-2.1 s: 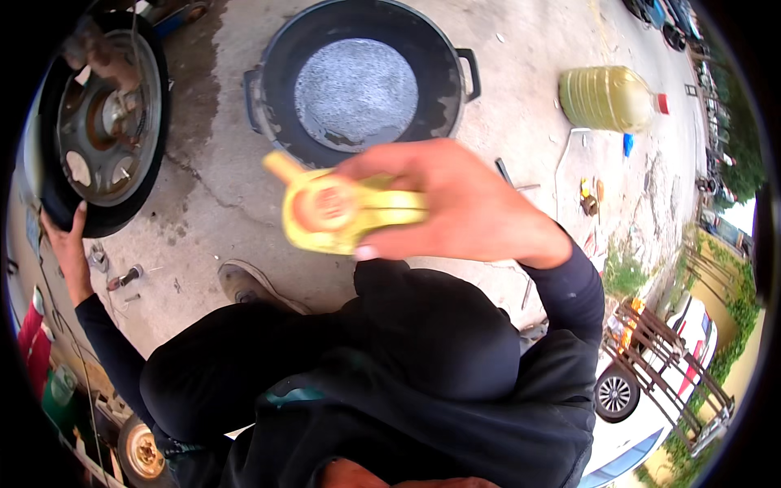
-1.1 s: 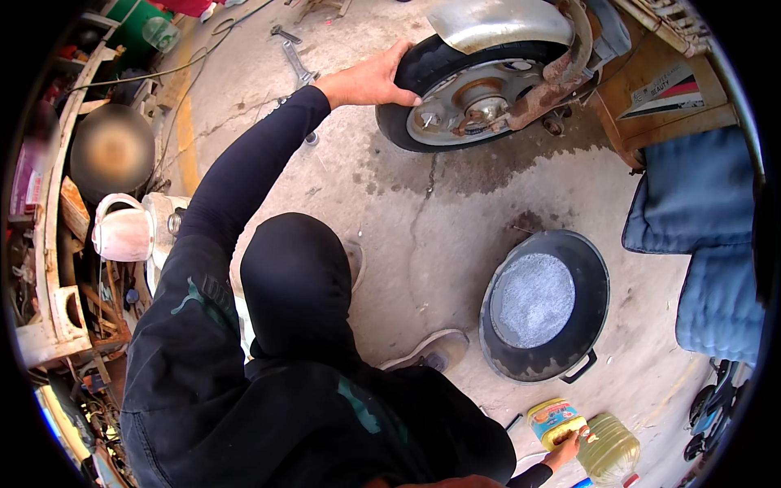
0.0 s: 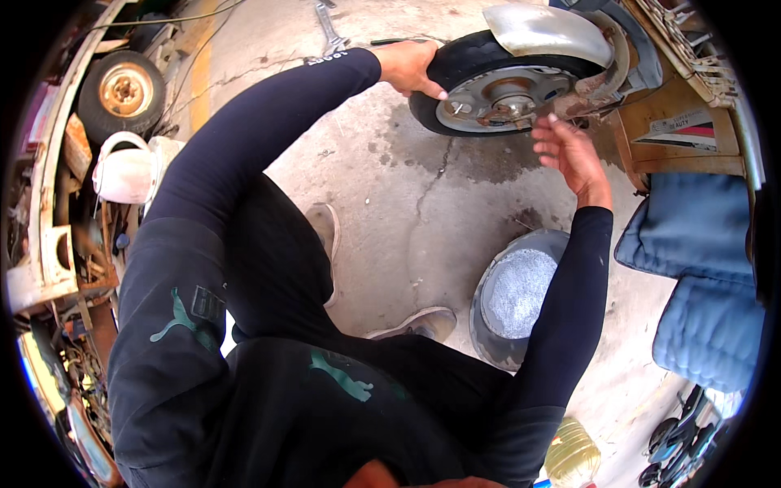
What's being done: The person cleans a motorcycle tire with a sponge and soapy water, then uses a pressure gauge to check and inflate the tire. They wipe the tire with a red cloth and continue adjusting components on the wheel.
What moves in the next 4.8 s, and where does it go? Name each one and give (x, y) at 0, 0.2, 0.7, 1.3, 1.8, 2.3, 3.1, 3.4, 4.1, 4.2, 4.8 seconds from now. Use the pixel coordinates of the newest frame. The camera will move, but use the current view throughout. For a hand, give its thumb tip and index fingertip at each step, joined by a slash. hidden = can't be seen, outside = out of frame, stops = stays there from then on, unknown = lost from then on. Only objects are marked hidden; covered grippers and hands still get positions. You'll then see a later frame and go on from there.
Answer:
motorcycle wheel with black tire: (503, 95) (496, 93) (494, 92) (489, 82) (486, 82) (487, 86) (484, 85) (482, 85) (490, 81) (493, 81) (497, 81)
left hand: (444, 98)/(429, 61) (436, 96)/(424, 62) (429, 100)/(431, 70) (435, 75)/(434, 52) (441, 71)/(435, 43) (443, 69)/(440, 37) (446, 59)/(437, 27) (435, 63)/(440, 27) (446, 56)/(454, 20) (444, 61)/(451, 26) (441, 57)/(456, 22)
right hand: (552, 116)/(540, 125) (524, 118)/(515, 127) (503, 87)/(502, 95) (505, 59)/(500, 71) (516, 60)/(514, 72) (509, 71)/(504, 83) (511, 55)/(504, 66) (515, 54)/(506, 64) (498, 90)/(493, 105) (499, 97)/(498, 110) (510, 94)/(510, 107)

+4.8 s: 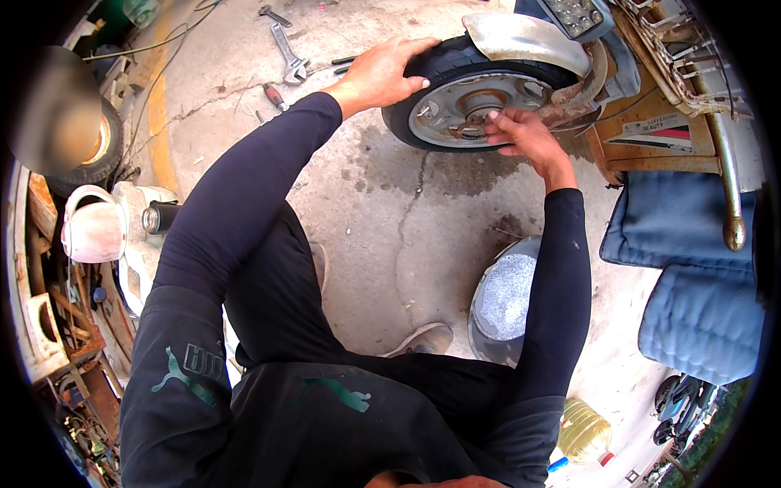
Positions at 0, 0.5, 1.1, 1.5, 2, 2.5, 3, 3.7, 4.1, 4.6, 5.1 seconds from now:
left hand: (421, 79)/(436, 40) (426, 79)/(437, 41) (427, 81)/(439, 42) (428, 83)/(439, 42) (431, 82)/(442, 42) (425, 85)/(436, 42) (423, 88)/(432, 42) (418, 95)/(421, 45) (417, 103)/(420, 59) (420, 107)/(420, 60) (423, 113)/(417, 63)
right hand: (492, 112)/(490, 123) (502, 178)/(505, 182) (520, 199)/(521, 204) (520, 197)/(521, 203) (520, 197)/(522, 202) (514, 193)/(517, 201) (513, 187)/(519, 199) (514, 181)/(520, 193) (513, 181)/(517, 177) (510, 168)/(519, 175) (516, 186)/(518, 193)

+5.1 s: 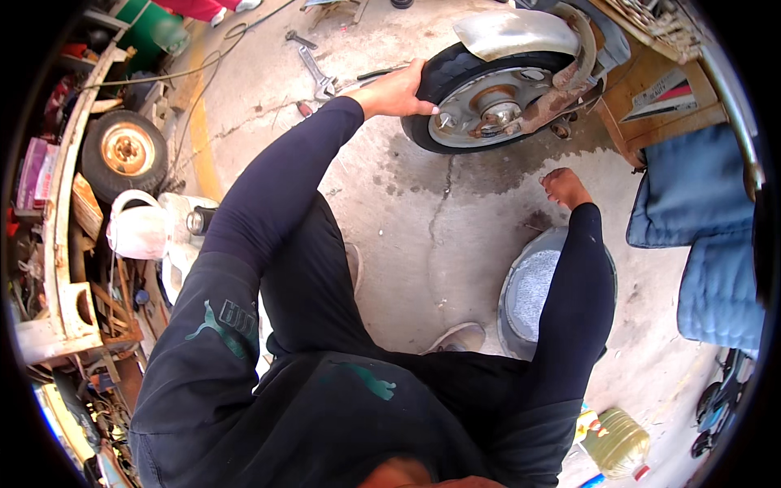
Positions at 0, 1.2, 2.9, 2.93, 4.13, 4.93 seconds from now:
left hand: (436, 112)/(426, 68) (465, 79)/(448, 38) (461, 76)/(457, 43) (463, 75)/(457, 43) (461, 87)/(442, 38) (429, 120)/(417, 72)

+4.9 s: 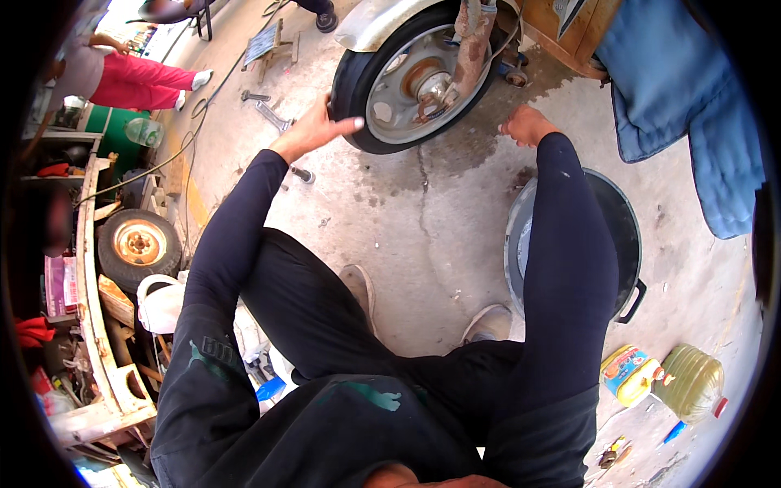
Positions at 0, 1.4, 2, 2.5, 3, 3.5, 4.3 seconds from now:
motorcycle wheel with black tire: (417, 81) (428, 81) (423, 82) (422, 81) (424, 84) (403, 96) (403, 82)
tire inflator with pressure gauge and hose: hidden hidden hidden hidden hidden (104, 96) (223, 151)
left hand: (365, 126)/(342, 87) (387, 93)/(354, 54) (384, 81)/(355, 48) (377, 116)/(349, 86) (374, 107)/(349, 80) (351, 113)/(337, 83) (227, 131)/(228, 141)
right hand: (501, 127)/(517, 137) (498, 129)/(512, 137) (499, 129)/(513, 135) (501, 128)/(516, 133) (507, 133)/(521, 140) (467, 139)/(480, 131) (352, 134)/(395, 116)

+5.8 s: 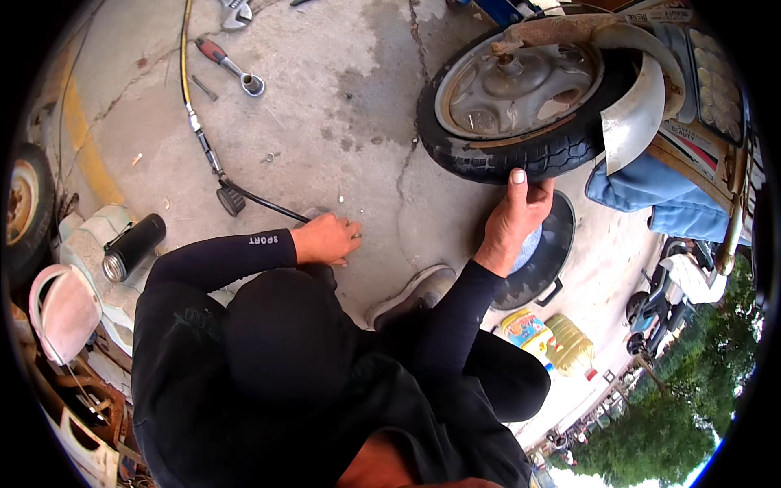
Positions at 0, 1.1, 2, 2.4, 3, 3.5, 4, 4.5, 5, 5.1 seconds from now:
motorcycle wheel with black tire: (519, 91) (518, 92) (522, 103) (522, 108) (522, 110) (515, 96) (511, 99) (501, 99) (493, 77) (488, 70)
tire inflator with pressure gauge and hose: (225, 185) (290, 148) (315, 114) (331, 101) (329, 101) (311, 112) (292, 104) (292, 98) (252, 88) (249, 81)
left hand: (344, 251)/(349, 235) (416, 86)/(427, 68) (458, 107)/(459, 113) (470, 112)/(469, 117) (478, 114)/(473, 121) (477, 111)/(466, 110) (253, 101)/(273, 73) (263, 96)/(279, 73) (220, 82)/(233, 62) (213, 69)/(221, 57)
right hand: (518, 167)/(536, 150) (503, 173)/(496, 142) (499, 188)/(500, 149) (500, 187)/(506, 156) (502, 199)/(503, 164) (476, 166)/(482, 136) (468, 120)/(467, 111) (460, 99)/(468, 88) (439, 80)/(460, 76) (425, 75)/(451, 74)

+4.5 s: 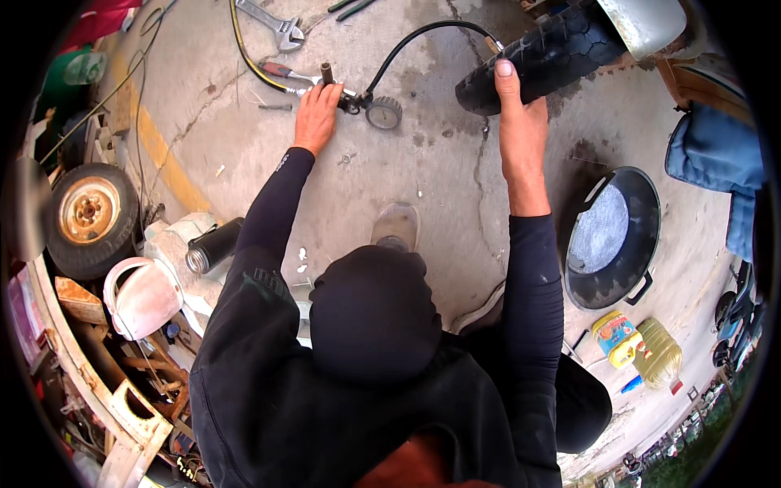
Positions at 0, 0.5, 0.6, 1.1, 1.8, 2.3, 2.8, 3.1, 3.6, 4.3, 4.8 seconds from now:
motorcycle wheel with black tire: (543, 61) (531, 43) (525, 38) (527, 20) stops
tire inflator with pressure gauge and hose: (359, 102) (314, 95) (308, 88) (339, 58) (345, 75) (345, 71) (347, 71) (351, 68) (345, 67) stops
left hand: (331, 105)/(341, 81) (285, 94)/(291, 75) (273, 83)/(277, 71) (281, 76)/(291, 55) (293, 84)/(297, 71) (293, 85)/(293, 77) (292, 83)/(304, 61) (290, 81)/(295, 69) (290, 87)/(293, 79) (292, 80)/(291, 68) (290, 85)/(289, 77)
right hand: (499, 66)/(512, 60) (475, 53)/(504, 51) (463, 52)/(496, 51) (415, 55)/(468, 54) stops

